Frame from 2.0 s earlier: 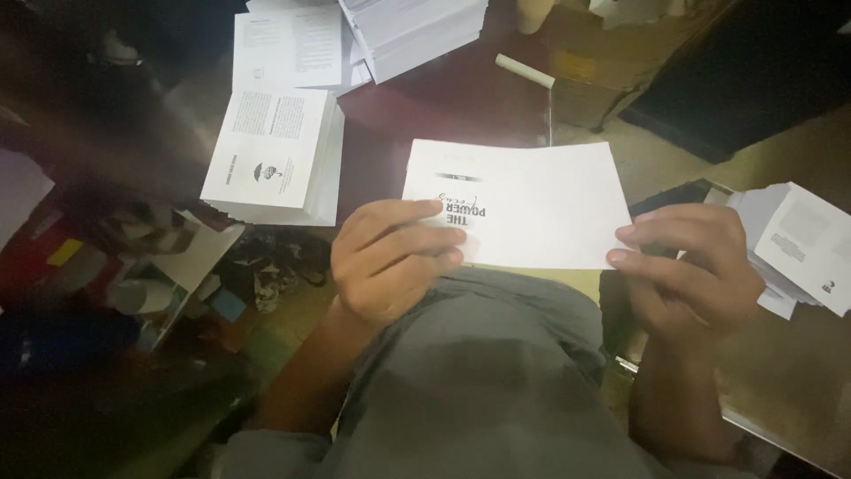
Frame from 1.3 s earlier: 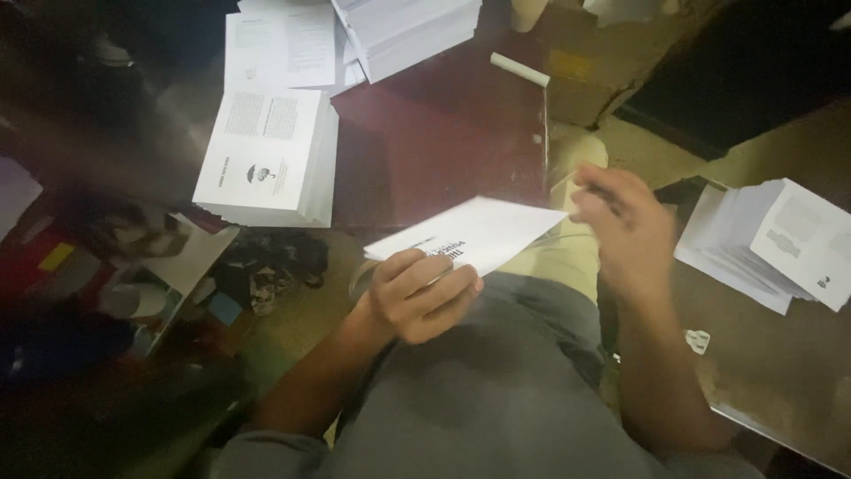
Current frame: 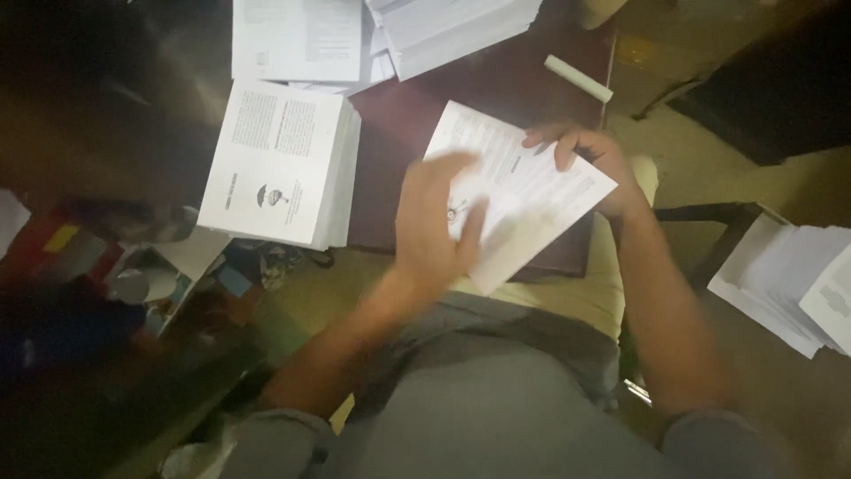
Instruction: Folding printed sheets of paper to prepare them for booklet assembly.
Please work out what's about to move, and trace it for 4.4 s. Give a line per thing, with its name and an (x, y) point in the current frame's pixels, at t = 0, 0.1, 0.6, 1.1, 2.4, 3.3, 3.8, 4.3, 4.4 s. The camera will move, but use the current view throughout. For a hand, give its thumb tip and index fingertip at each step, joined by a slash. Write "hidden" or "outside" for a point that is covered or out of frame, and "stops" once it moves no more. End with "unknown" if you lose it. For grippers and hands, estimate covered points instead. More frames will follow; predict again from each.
printed sheets titled 'The Power Of': (512, 193) (510, 200) (511, 205) (474, 191) (483, 170) (487, 161) (496, 164) stops
left hand: (492, 210)/(483, 168) (499, 200)/(495, 151) (518, 210)/(527, 166) (468, 145)/(474, 143) (460, 115)/(452, 113) (464, 118)/(460, 108) stops
right hand: (547, 175)/(561, 166) (552, 183)/(567, 174) (593, 200)/(583, 187) (508, 134)/(511, 132) (516, 169)/(514, 144) (520, 160)/(521, 137) (524, 186)/(542, 158) (521, 188)/(535, 158) (522, 190)/(533, 159)

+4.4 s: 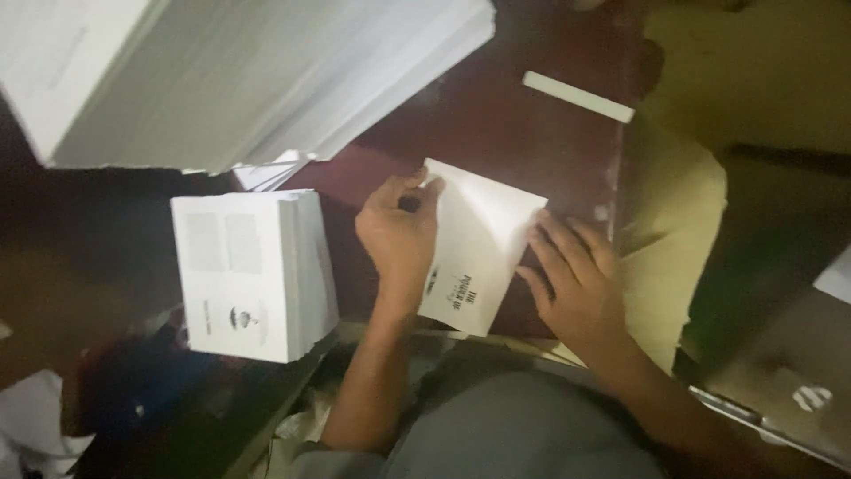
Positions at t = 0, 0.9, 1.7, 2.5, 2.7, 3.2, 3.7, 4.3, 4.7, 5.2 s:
white folding stick: (577, 97) (577, 97) (577, 97) (570, 83) (539, 142) (535, 233) (532, 282) (521, 275) (501, 321) (515, 291)
left hand: (440, 186)/(427, 180) (435, 186)/(427, 177) (436, 187)/(428, 181) (488, 226)/(454, 186) (483, 226)/(455, 185) (478, 219)/(456, 180) (479, 214)/(458, 179) (480, 221)/(477, 197) (482, 219)/(480, 197) (478, 226)/(487, 205)
right hand: (516, 268)/(525, 232) (482, 258)/(481, 211) (527, 246)/(519, 221) (589, 96)/(565, 69) (568, 149)/(534, 141) (547, 242)/(521, 238) (543, 293)/(519, 296) (528, 288)/(505, 278) (498, 333)/(513, 355) (513, 302)/(509, 302)

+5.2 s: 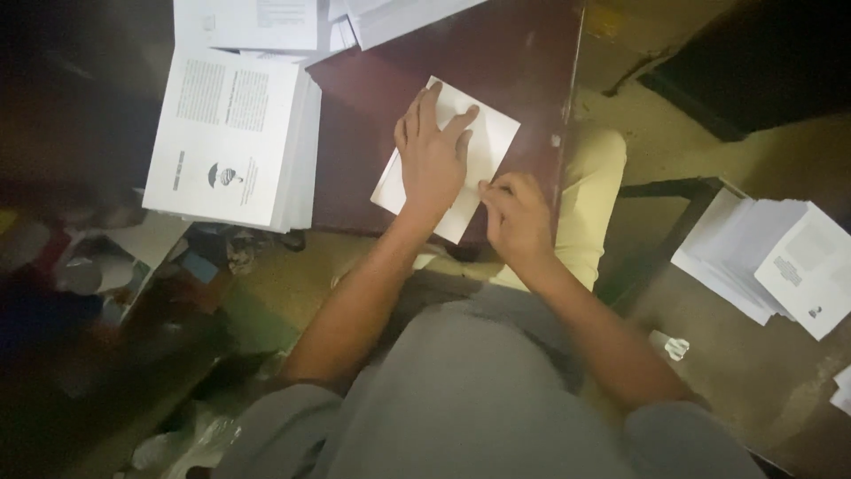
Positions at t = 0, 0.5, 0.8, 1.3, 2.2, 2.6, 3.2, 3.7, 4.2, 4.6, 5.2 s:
printed sheets titled 'The Power Of': (448, 160) (448, 159) (448, 154) (458, 133) (456, 128) (455, 127) (455, 130) (454, 129) (443, 153) (430, 149) (428, 148)
white folding stick: (488, 188) (553, 122) (519, 152) (512, 94) (491, 196) (506, 187) (497, 184) (512, 68) (545, 94) (531, 186) (485, 198)
left hand: (462, 133)/(475, 110) (472, 135)/(475, 111) (471, 135)/(474, 105) (463, 106)/(460, 68) (459, 106)/(457, 65) (461, 106)/(457, 65) (460, 107)/(457, 62) (455, 107)/(462, 67) (475, 148)/(501, 124) (480, 205)/(481, 195) (483, 238)/(485, 207)
right hand: (489, 188)/(485, 191) (558, 131)/(561, 121) (527, 140)/(529, 130) (513, 98)/(505, 89) (508, 196)/(499, 199) (521, 196)/(501, 189) (503, 185)/(491, 174) (527, 73)/(520, 68) (550, 97)/(545, 81) (536, 188)/(529, 174) (503, 194)/(485, 184)

